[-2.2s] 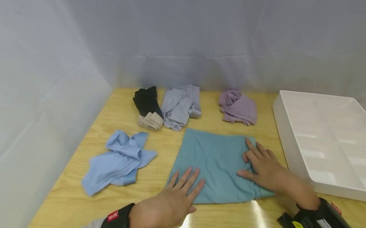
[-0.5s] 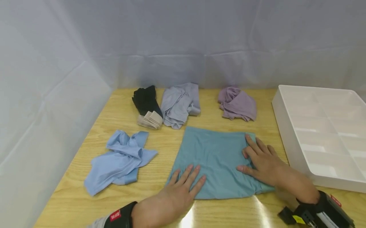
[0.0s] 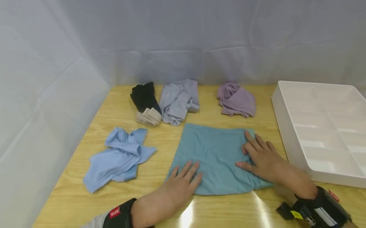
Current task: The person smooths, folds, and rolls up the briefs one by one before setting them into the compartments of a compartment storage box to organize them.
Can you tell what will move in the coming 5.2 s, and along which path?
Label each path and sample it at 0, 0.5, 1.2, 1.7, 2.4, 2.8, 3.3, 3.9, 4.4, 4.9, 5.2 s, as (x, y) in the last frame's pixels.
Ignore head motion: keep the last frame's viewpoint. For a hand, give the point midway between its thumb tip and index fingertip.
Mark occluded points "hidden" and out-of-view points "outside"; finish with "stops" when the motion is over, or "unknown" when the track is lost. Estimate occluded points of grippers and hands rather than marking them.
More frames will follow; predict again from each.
teal boxer briefs: (216, 160) (218, 162) (217, 181) (214, 171) (213, 169) (217, 163) (218, 159) (217, 154) stops
left hand: (189, 180) (173, 182) (159, 191) (164, 152) (182, 179) (189, 163) (206, 129) (215, 192) (213, 189) (212, 187) (210, 187)
right hand: (235, 158) (243, 182) (260, 188) (249, 160) (240, 158) (238, 168) (221, 184) (224, 192) stops

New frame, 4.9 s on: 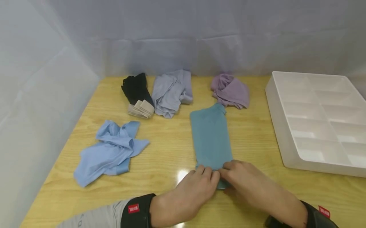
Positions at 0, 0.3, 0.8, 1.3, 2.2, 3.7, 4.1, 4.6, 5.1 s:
teal boxer briefs: (212, 144) (212, 144) (211, 146) (210, 147) (210, 146) (211, 145) (204, 151) stops
left hand: (206, 180) (204, 180) (204, 180) (201, 178) (201, 170) (197, 173) (198, 177) (197, 166) (200, 167)
right hand: (217, 184) (217, 184) (215, 184) (212, 179) (215, 169) (215, 174) (212, 170) (212, 167) (213, 166)

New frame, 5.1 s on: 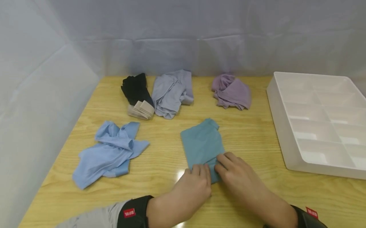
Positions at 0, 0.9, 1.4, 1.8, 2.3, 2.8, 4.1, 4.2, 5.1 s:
teal boxer briefs: (204, 151) (210, 151) (207, 161) (208, 157) (207, 162) (207, 159) (215, 173) (213, 170) (222, 155)
left hand: (201, 169) (195, 174) (193, 182) (200, 171) (198, 179) (200, 179) (196, 177) unknown
right hand: (214, 168) (215, 173) (211, 172) (212, 166) (211, 176) (214, 172) (210, 164) (206, 167) unknown

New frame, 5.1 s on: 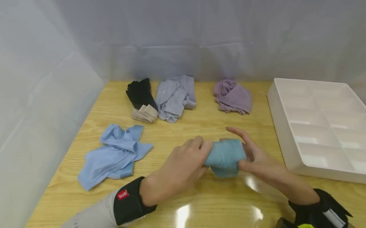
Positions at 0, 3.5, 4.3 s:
teal boxer briefs: (224, 157) hidden (323, 159)
purple briefs: (233, 97) (222, 145) (220, 156)
left hand: (202, 157) (227, 144) (199, 136)

